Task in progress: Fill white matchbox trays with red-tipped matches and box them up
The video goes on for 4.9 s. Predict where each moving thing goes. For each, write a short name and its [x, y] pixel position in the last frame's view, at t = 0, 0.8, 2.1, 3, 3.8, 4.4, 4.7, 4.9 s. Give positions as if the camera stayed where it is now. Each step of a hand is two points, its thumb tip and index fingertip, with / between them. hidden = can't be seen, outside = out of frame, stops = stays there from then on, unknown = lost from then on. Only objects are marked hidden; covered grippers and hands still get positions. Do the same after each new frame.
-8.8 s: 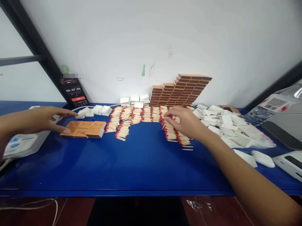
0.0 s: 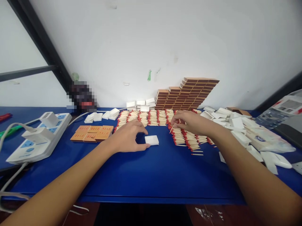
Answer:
white matchbox tray: [151, 140] [152, 140] [152, 136] stops
small bunch of red-tipped matches: [172, 127] [162, 128] [164, 126] [164, 126] [152, 135] hidden hidden hidden
left hand: [149, 146]/[148, 136] [149, 145]/[147, 138] [149, 141]/[147, 135] stops
right hand: [173, 125]/[174, 127] [166, 125]/[167, 128] [166, 124]/[167, 128] [164, 125]/[166, 128] [155, 134]/[156, 137] [164, 123]/[165, 125] stops

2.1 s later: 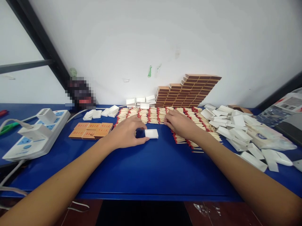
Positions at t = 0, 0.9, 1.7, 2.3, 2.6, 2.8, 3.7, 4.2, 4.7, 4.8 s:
small bunch of red-tipped matches: [163, 124] [163, 124] [151, 133] hidden hidden hidden hidden hidden hidden hidden
small bunch of red-tipped matches: hidden hidden hidden hidden hidden hidden [161, 125] [158, 126] [152, 132] [152, 133]
right hand: [166, 121]/[167, 125] [164, 123]/[166, 125] [154, 131]/[156, 135] [164, 120]/[164, 123] [163, 121]/[164, 124] [164, 121]/[165, 123] [163, 126]/[165, 127] [160, 126]/[164, 128] [155, 131]/[158, 133] [154, 132]/[158, 133]

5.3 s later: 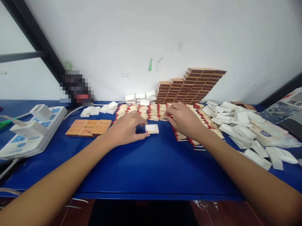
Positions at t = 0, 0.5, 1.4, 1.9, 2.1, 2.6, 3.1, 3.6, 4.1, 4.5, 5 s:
small bunch of red-tipped matches: hidden [162, 120] [162, 122] [162, 121] [162, 122] [162, 123] [152, 130] [151, 131] hidden hidden hidden
right hand: [165, 116]/[166, 119] [165, 119]/[167, 123] [165, 120]/[166, 123] [166, 120]/[168, 123] [165, 121]/[167, 124] [165, 121]/[168, 126] [157, 125]/[159, 128] [156, 129]/[157, 131] [156, 122]/[158, 125] [161, 122]/[164, 122] [163, 118]/[165, 121]

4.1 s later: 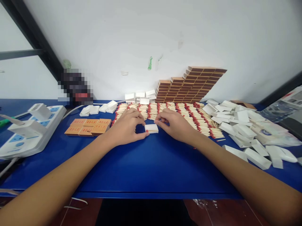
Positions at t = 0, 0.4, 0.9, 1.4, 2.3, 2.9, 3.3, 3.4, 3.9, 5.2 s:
right hand: [156, 121]/[157, 124] [161, 121]/[164, 121] [163, 117]/[165, 120] [164, 119]/[166, 122] [155, 121]/[156, 123] [155, 120]/[156, 122] [157, 121]/[158, 123] [157, 121]/[159, 123] [156, 123]/[158, 124] [157, 120]/[159, 122]

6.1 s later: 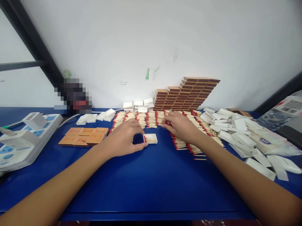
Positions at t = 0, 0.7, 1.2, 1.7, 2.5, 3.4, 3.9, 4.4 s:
small bunch of red-tipped matches: hidden [162, 127] [161, 129] [150, 137] hidden hidden hidden hidden
right hand: [163, 124]/[164, 127] [164, 125]/[166, 129] [164, 127]/[166, 130] [154, 134]/[155, 139] [162, 123]/[163, 127] [163, 127]/[166, 129] stops

